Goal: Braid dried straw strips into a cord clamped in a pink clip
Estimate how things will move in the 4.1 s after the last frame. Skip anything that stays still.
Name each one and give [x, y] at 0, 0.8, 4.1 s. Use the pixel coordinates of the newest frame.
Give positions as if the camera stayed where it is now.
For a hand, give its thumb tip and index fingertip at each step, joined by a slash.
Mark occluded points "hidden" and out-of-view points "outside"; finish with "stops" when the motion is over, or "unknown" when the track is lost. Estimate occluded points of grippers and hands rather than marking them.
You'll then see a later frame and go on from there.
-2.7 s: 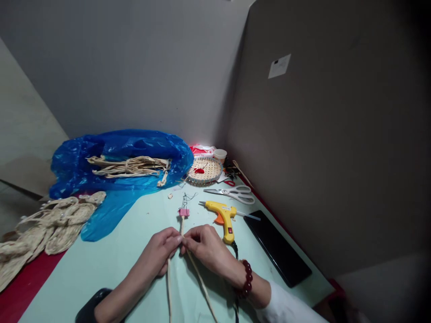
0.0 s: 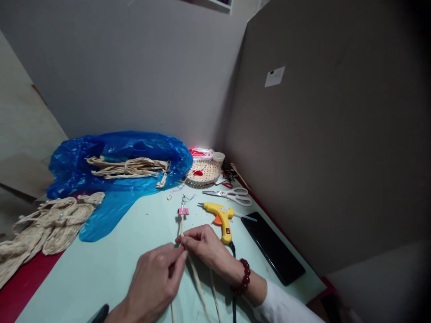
left hand: [184, 250]/[178, 270] [186, 241]/[182, 248] [189, 244]/[183, 249]
right hand: [179, 239]/[179, 256] [189, 246]/[190, 259] [179, 238]/[180, 244]

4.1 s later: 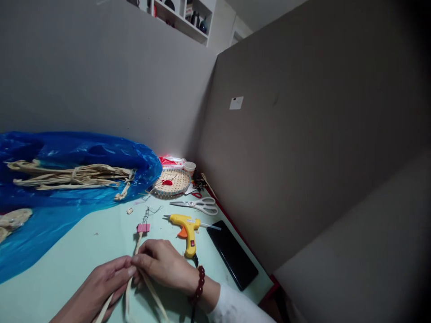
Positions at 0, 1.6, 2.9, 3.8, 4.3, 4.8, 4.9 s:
braided straw cord with loose ends: [135, 260] [138, 261] [137, 269] [137, 270] [139, 269] stops
right hand: [135, 260]/[135, 267] [140, 263]/[141, 266] [133, 311]/[128, 301] [141, 266]/[146, 286] [147, 268]/[152, 284] [142, 269]/[136, 289] [144, 268]/[135, 290]

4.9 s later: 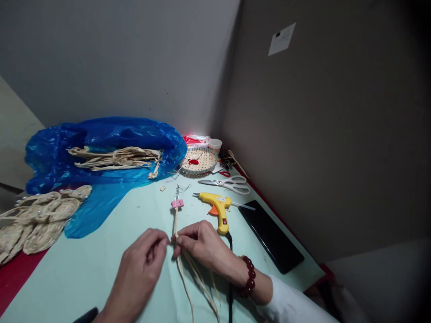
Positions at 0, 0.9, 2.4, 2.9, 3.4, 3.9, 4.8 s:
braided straw cord with loose ends: [176, 239] [178, 241] [174, 246] [178, 243] [181, 248] stops
left hand: [172, 242]/[170, 252] [180, 244]/[176, 239] [180, 245]/[175, 253] [184, 248]/[181, 255] [184, 259]/[187, 278] [178, 256]/[179, 263] [187, 243]/[179, 255]
right hand: [180, 240]/[175, 257] [183, 244]/[185, 259] [183, 263]/[180, 260] [182, 245]/[182, 259] [183, 245]/[192, 264] [183, 245]/[178, 261] [190, 249]/[195, 265]

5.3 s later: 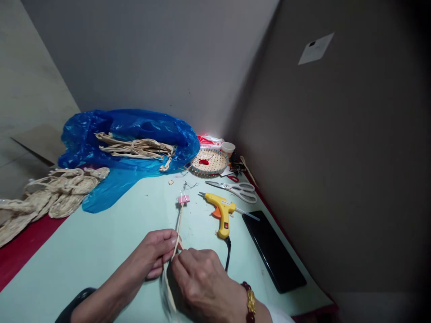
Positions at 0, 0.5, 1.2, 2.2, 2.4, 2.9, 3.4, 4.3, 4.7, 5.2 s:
left hand: [186, 235]/[179, 250] [188, 240]/[180, 249] [182, 247]/[175, 261] [189, 242]/[184, 249] [184, 243]/[180, 253] [182, 241]/[172, 256] [182, 240]/[170, 254] [182, 247]/[177, 265] [184, 258]/[173, 281] [185, 268]/[176, 288]
right hand: [182, 275]/[178, 276] [185, 240]/[180, 234] [184, 241]/[183, 258] [182, 245]/[173, 259] [181, 248]/[176, 266] [187, 251]/[182, 260] [179, 272]/[178, 276] [184, 244]/[181, 261] [187, 249]/[197, 266] [184, 254]/[194, 269]

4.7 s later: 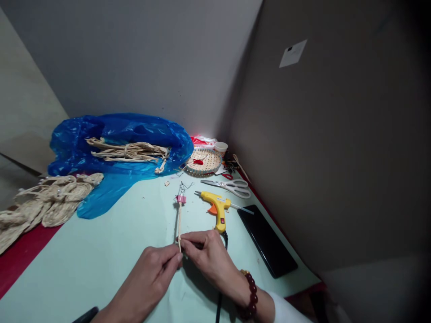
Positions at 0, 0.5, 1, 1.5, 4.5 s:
left hand: [184, 253]/[174, 275] [185, 263]/[178, 283] [185, 239]/[184, 241] [183, 240]/[175, 252] [180, 247]/[176, 252]
right hand: [186, 245]/[196, 259] [183, 250]/[193, 262] [180, 245]/[171, 257] [187, 249]/[183, 257] [210, 210]/[212, 214]

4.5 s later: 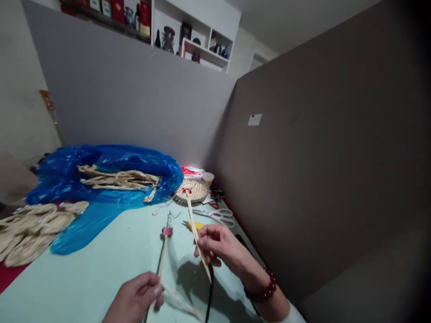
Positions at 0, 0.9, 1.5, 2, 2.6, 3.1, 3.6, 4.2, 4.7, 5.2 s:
braided straw cord with loose ends: [161, 272] [160, 279] [161, 280] [161, 279] [162, 285] [161, 281] [160, 283] [159, 279] [157, 277] [159, 275]
dried straw strip: [197, 239] [154, 278] [165, 297] [166, 309] [164, 316] [170, 305] [258, 218] [229, 225] stops
dried straw strip: [196, 236] [152, 275] [163, 295] [165, 303] [163, 310] [162, 310] [163, 310] [161, 290] [200, 248] [177, 277]
left hand: [166, 281]/[161, 290] [170, 288]/[159, 303] [166, 291]/[158, 305] [168, 281]/[157, 304] [168, 292]/[161, 302] [164, 294]/[158, 302] [170, 291]/[159, 304] [166, 287]/[157, 302] [164, 277]/[159, 270] [165, 280]/[160, 286]
right hand: [197, 238]/[199, 243] [176, 301]/[175, 317] [163, 278]/[166, 282] [168, 283]/[168, 287] [169, 294]/[172, 298] [169, 302]/[175, 303] [251, 208]/[250, 207] outside [201, 252]/[196, 264] [165, 284]/[163, 306]

